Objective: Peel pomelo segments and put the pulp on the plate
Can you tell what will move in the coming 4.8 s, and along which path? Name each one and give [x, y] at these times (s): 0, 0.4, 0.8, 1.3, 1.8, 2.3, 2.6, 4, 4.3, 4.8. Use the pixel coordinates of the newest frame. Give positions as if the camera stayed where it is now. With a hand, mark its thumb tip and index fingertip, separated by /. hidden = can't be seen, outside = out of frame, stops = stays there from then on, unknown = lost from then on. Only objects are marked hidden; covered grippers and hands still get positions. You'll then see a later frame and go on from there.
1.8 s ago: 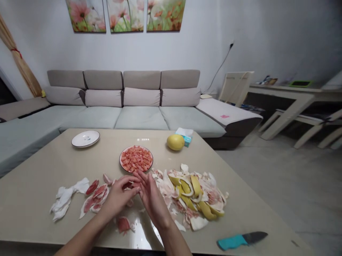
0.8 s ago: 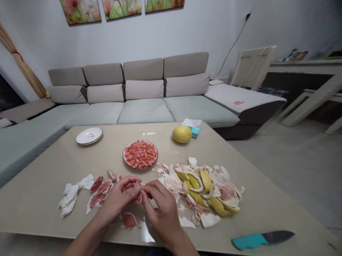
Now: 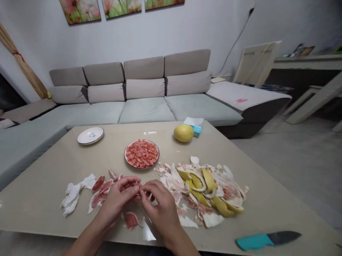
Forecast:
small pink pomelo piece: [138, 193] [138, 188] [138, 189] [137, 186] [140, 188] [133, 191] [137, 186] [140, 193] [138, 189] [131, 157]
left hand: [139, 186]/[140, 180] [140, 184]/[139, 181] [137, 184]/[136, 179] [141, 186]/[139, 183] [142, 186]/[139, 183] [141, 187]/[142, 187] [139, 183]/[137, 179] [139, 188]/[139, 186] [134, 184]/[136, 182] [135, 159]/[134, 154]
right hand: [143, 192]/[138, 193] [144, 187]/[141, 191] [149, 183]/[145, 183] [150, 185]/[146, 184] [148, 186]/[145, 192] [148, 190]/[145, 197] [158, 183]/[153, 185] [143, 189]/[139, 195] [144, 183]/[139, 189] [148, 157]/[142, 154]

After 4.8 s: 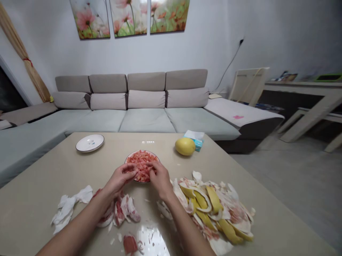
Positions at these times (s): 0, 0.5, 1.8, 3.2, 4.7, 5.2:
small pink pomelo piece: [134, 169] [139, 188] [141, 201] [141, 209] [137, 172] hidden
left hand: [138, 172]/[136, 166] [144, 190]/[144, 184] [142, 201]/[145, 198] [142, 209]/[140, 206] [139, 171]/[141, 171] [122, 237]/[128, 231]
right hand: [151, 170]/[145, 167] [157, 198]/[156, 200] [146, 200]/[146, 200] [142, 206]/[146, 210] [168, 175]/[162, 168] [152, 201]/[148, 191]

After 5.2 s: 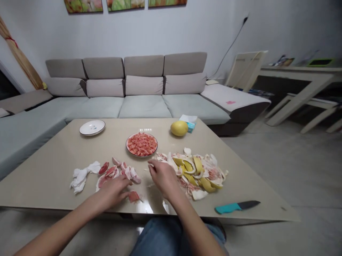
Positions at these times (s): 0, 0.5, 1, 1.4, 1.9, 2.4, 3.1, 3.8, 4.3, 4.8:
pink pomelo segment with membrane: [134, 196] [134, 194] [136, 189] [138, 190] [130, 187] [138, 179] [142, 178] [141, 179] [143, 181] [143, 182]
left hand: [130, 190]/[134, 187] [136, 198]/[138, 189] [140, 193]/[140, 182] [141, 195]/[141, 184] [131, 190]/[133, 180] [139, 179]/[140, 174] [147, 180]/[140, 176] [142, 180]/[137, 175] [145, 181]/[139, 177] [143, 182]/[141, 176]
right hand: [152, 166]/[148, 160] [143, 197]/[138, 194] [146, 191]/[141, 192] [149, 189]/[143, 191] [156, 181]/[151, 180] [158, 178]/[153, 177] [150, 186]/[145, 184] [150, 186]/[145, 186] [151, 189]/[147, 191] [152, 188]/[148, 189]

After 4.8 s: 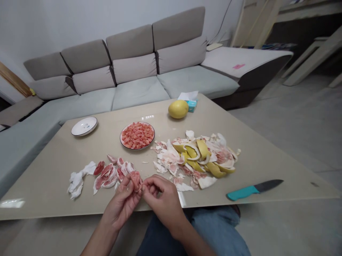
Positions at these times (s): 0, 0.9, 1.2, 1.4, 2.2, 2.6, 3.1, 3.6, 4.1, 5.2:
left hand: [134, 183]/[133, 175] [139, 188]/[139, 175] [141, 190]/[137, 174] [140, 191]/[138, 178] [130, 185]/[131, 170] [135, 187]/[132, 169] [137, 187]/[132, 170] [139, 188]/[138, 173] [140, 189]/[139, 172] [137, 187]/[136, 175]
right hand: [146, 188]/[141, 190] [139, 193]/[140, 194] [140, 189]/[137, 193] [148, 187]/[146, 193] [160, 170]/[161, 175] [145, 181]/[145, 185] [142, 190]/[138, 193] [154, 180]/[150, 182] [144, 183]/[140, 182] [144, 185]/[140, 189]

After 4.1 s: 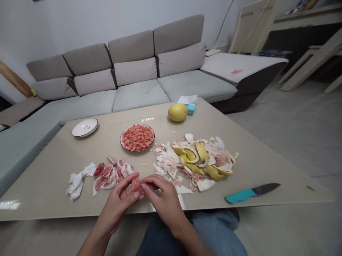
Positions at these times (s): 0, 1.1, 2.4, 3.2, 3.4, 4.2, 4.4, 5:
pink pomelo segment with membrane: [136, 186] [136, 187] [132, 180] [135, 180] [134, 181] [133, 185] [134, 186] [131, 136]
left hand: [140, 190]/[139, 174] [137, 189]/[136, 177] [136, 183]/[131, 168] [140, 187]/[135, 171] [135, 183]/[135, 170] [147, 184]/[148, 185] [147, 185]/[147, 187] [137, 128]/[136, 127]
right hand: [144, 185]/[140, 183] [143, 186]/[140, 191] [160, 173]/[156, 168] [150, 183]/[147, 187] [158, 175]/[156, 178] [150, 179]/[149, 183] [153, 176]/[152, 181] [165, 174]/[158, 172]

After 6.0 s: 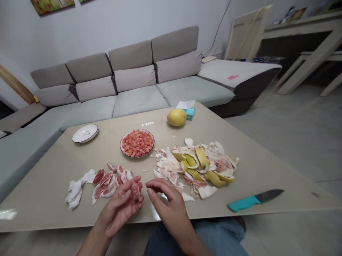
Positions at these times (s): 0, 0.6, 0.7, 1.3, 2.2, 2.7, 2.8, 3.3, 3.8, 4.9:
pink pomelo segment with membrane: [136, 189] [138, 195] [139, 198] [135, 151] [138, 195] [135, 200] [135, 200] [135, 201] [137, 200] [137, 193]
left hand: [132, 193]/[137, 179] [137, 202]/[136, 179] [139, 204]/[137, 181] [138, 158]/[139, 144] [140, 199]/[138, 187] [139, 202]/[142, 196] [139, 202]/[142, 195] [138, 202]/[143, 189] [138, 201]/[141, 189] [137, 192]/[137, 188]
right hand: [150, 189]/[145, 187] [144, 196]/[140, 192] [146, 193]/[142, 190] [149, 183]/[146, 183] [141, 196]/[141, 185] [144, 199]/[136, 198] [144, 199]/[137, 199] [144, 200]/[136, 201] [146, 196]/[141, 199] [138, 201]/[139, 188]

